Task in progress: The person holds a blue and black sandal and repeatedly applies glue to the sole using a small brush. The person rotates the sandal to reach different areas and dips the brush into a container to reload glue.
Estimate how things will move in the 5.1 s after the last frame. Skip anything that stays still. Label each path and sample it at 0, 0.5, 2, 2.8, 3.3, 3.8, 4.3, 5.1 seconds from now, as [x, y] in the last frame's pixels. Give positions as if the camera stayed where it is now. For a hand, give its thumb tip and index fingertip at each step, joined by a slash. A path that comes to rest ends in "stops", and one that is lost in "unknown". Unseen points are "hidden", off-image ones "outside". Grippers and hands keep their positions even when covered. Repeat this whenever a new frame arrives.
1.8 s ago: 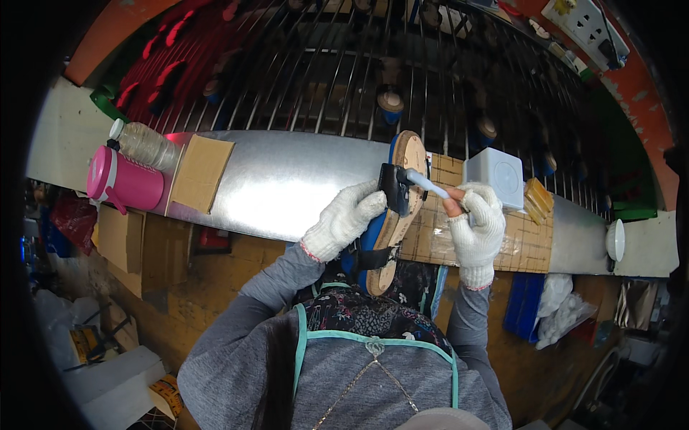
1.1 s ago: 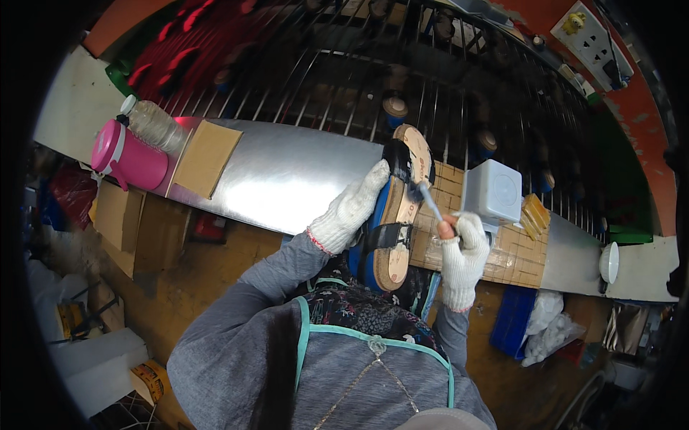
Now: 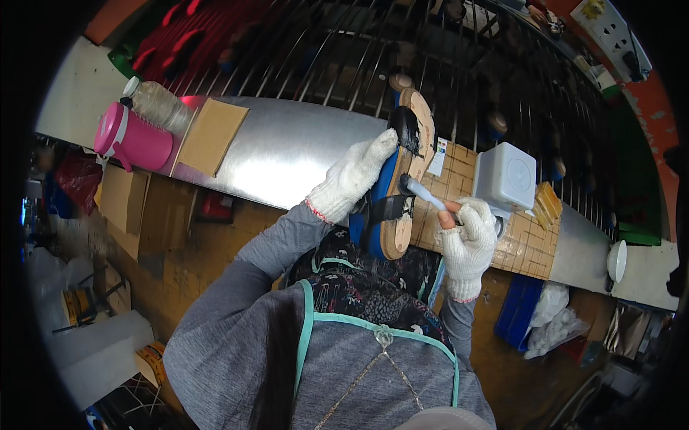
blue and black sandal: [399, 175] [432, 179] [339, 184] [350, 237] [365, 253] [367, 247] [390, 120] [310, 54]
small white glue brush: [426, 195] [424, 208] [417, 209] [411, 209] [408, 218] [422, 201] [429, 151] [423, 119]
left hand: [391, 134]/[402, 143] [396, 116]/[408, 132] [376, 112]/[385, 126] [404, 197]/[435, 216] [409, 212]/[440, 250] [418, 203]/[451, 252] [360, 111]/[408, 123] [288, 74]/[319, 78]
right hand: [437, 216]/[447, 207] [435, 227]/[444, 218] [432, 226]/[440, 214] [429, 212]/[430, 195] [424, 216]/[427, 198] [450, 199]/[450, 182] [454, 180]/[461, 174] [428, 133]/[417, 145]

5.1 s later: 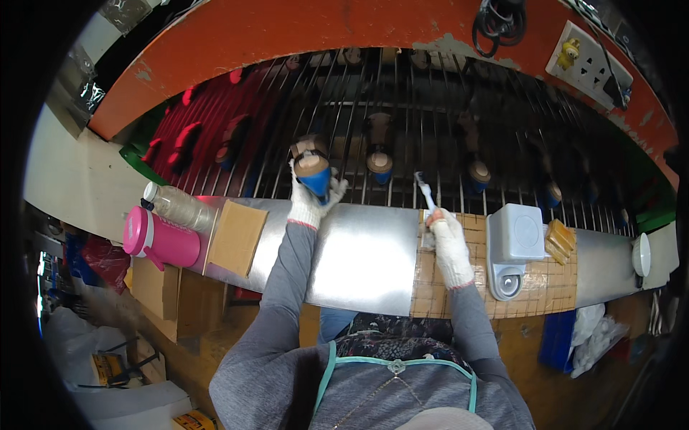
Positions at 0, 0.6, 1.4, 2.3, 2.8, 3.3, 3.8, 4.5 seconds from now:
blue and black sandal: [311, 167] [280, 143] [270, 143] stops
blue and black sandal: [379, 148] [374, 135] [380, 244] [339, 225] [367, 236] [368, 239] [364, 233] [364, 238]
small white glue brush: [426, 193] [372, 138] [494, 235] [518, 270] [528, 287] stops
left hand: [295, 167]/[325, 167] [256, 165]/[271, 162] [367, 245]/[377, 228] [365, 242]/[374, 225] [363, 244]/[376, 229] [357, 244]/[371, 232] [363, 237]/[379, 227] [365, 249]/[367, 222]
right hand: [433, 208]/[425, 220] [362, 162]/[382, 154] [499, 250]/[504, 241] [543, 423]/[517, 400] [300, 362]/[282, 338] [272, 343]/[263, 321] [284, 334]/[275, 306] [456, 300]/[457, 284]

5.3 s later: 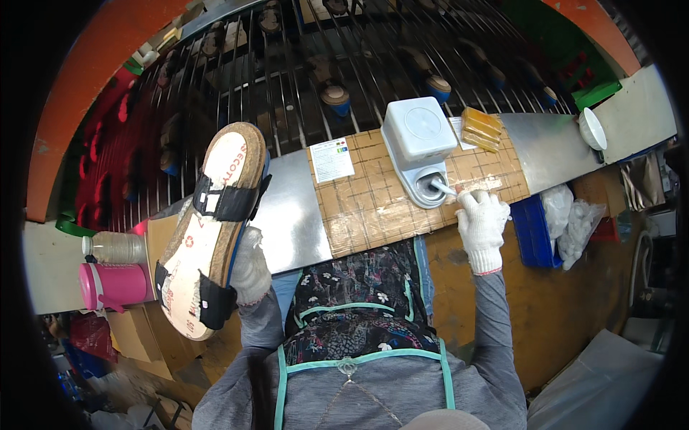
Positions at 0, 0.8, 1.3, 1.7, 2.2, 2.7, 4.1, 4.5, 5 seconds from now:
blue and black sandal: [213, 230] [258, 230] [297, 223] [308, 208] [306, 216] [307, 216] [289, 209] [289, 210] [283, 209]
small white glue brush: [445, 189] [445, 190] [449, 195] [368, 197] [341, 149] [344, 169] [332, 200] [318, 183] [328, 205]
left hand: [237, 233]/[211, 213] [256, 216]/[225, 204] [298, 206]/[277, 196] [312, 200]/[294, 192] [310, 215]/[298, 213] [312, 213]/[299, 208] [296, 202]/[280, 199] [292, 206]/[284, 202] [287, 198]/[267, 193]
right hand: [461, 210]/[460, 196] [463, 207]/[464, 200] [456, 207]/[455, 207] [385, 212]/[388, 196] [364, 171]/[369, 159] [374, 179]/[371, 162] [357, 216]/[361, 204] [353, 200]/[354, 183] [350, 217]/[353, 201]

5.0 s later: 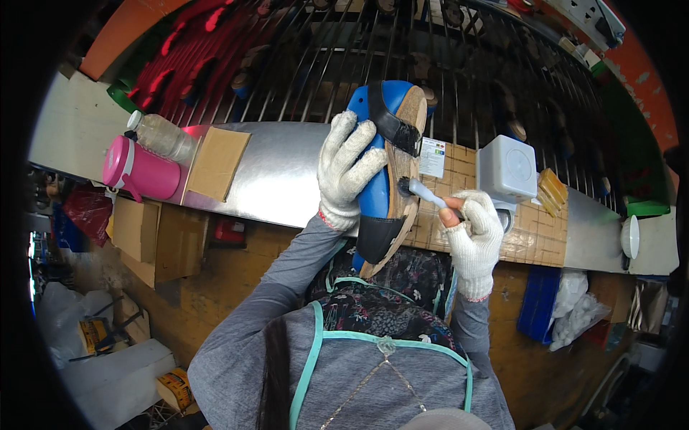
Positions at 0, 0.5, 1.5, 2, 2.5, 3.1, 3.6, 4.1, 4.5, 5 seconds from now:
blue and black sandal: [388, 177] [387, 170] [387, 158] [399, 158] [398, 153] [409, 164] [406, 164] [410, 162] [407, 177] [413, 210]
small white glue brush: [426, 193] [424, 220] [428, 196] [433, 220] [438, 194] [438, 174] [439, 163] [439, 163] [433, 175] [443, 189]
left hand: [390, 170]/[386, 156] [393, 159]/[380, 140] [386, 142]/[379, 119] [391, 141]/[388, 112] [387, 138]/[384, 110] [401, 151]/[399, 126] [389, 150]/[393, 127] [387, 200]/[396, 152] [390, 240]/[412, 203] [378, 261]/[418, 232]
right hand: [439, 213]/[446, 200] [438, 221]/[444, 210] [437, 215]/[446, 207] [439, 235]/[445, 227] [444, 219]/[449, 214] [446, 198]/[454, 185] [452, 187]/[459, 178] [452, 184]/[459, 171] [446, 190]/[453, 177] [457, 190]/[463, 177]

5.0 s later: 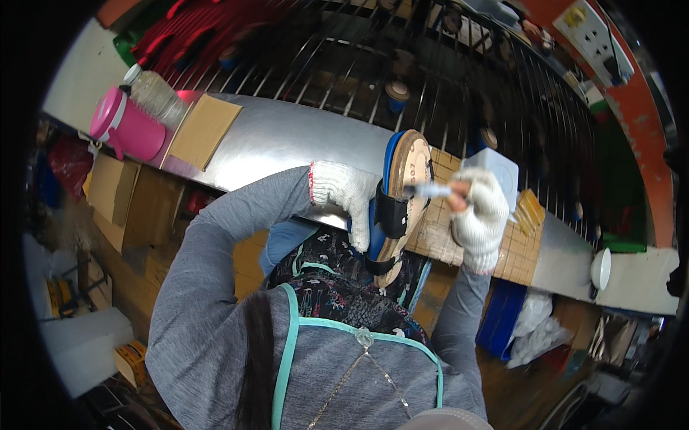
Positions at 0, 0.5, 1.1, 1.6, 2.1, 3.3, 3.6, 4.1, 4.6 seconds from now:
blue and black sandal: [397, 206] [367, 182] [367, 180] [396, 189] [384, 187] [394, 191] [388, 186] [389, 182] [391, 173]
small white glue brush: [431, 190] [481, 245] [473, 247] [423, 199] [426, 161] [421, 196] [414, 195] [424, 173] [413, 201]
left hand: [356, 251]/[398, 229] [332, 131]/[384, 149] [334, 129]/[388, 149] [388, 162]/[403, 172] [387, 172]/[386, 165] [382, 136]/[406, 154] [378, 140]/[398, 156] [383, 145]/[397, 152] [389, 133]/[396, 139]
right hand: [444, 193]/[451, 182] [481, 261]/[485, 262] [478, 257]/[474, 261] [432, 219]/[440, 209] [440, 185]/[449, 179] [433, 215]/[439, 210] [425, 217]/[432, 211] [437, 199]/[446, 190] [428, 218]/[436, 209]

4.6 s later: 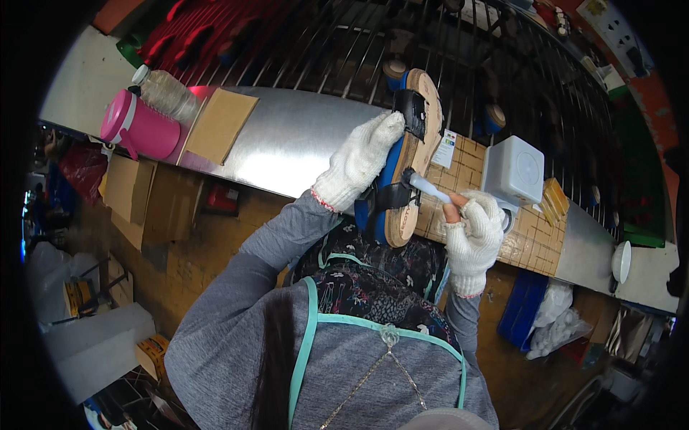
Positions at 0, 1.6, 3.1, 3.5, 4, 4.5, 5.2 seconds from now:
blue and black sandal: [404, 159] [392, 157] [401, 242] [399, 226] [395, 164] [342, 125] [282, 43]
small white glue brush: [428, 188] [431, 193] [407, 207] [432, 179] [435, 148] [404, 150] [432, 161]
left hand: [399, 116]/[409, 122] [391, 110]/[388, 114] [387, 204]/[428, 246] [412, 183]/[440, 240] [374, 115]/[416, 124] [325, 105]/[365, 115] [264, 53]/[277, 49]
right hand: [445, 207]/[454, 197] [448, 217]/[456, 209] [429, 203]/[424, 187] [458, 183]/[455, 169] [460, 177]/[466, 173] [425, 173]/[429, 168] [439, 179]/[440, 179]

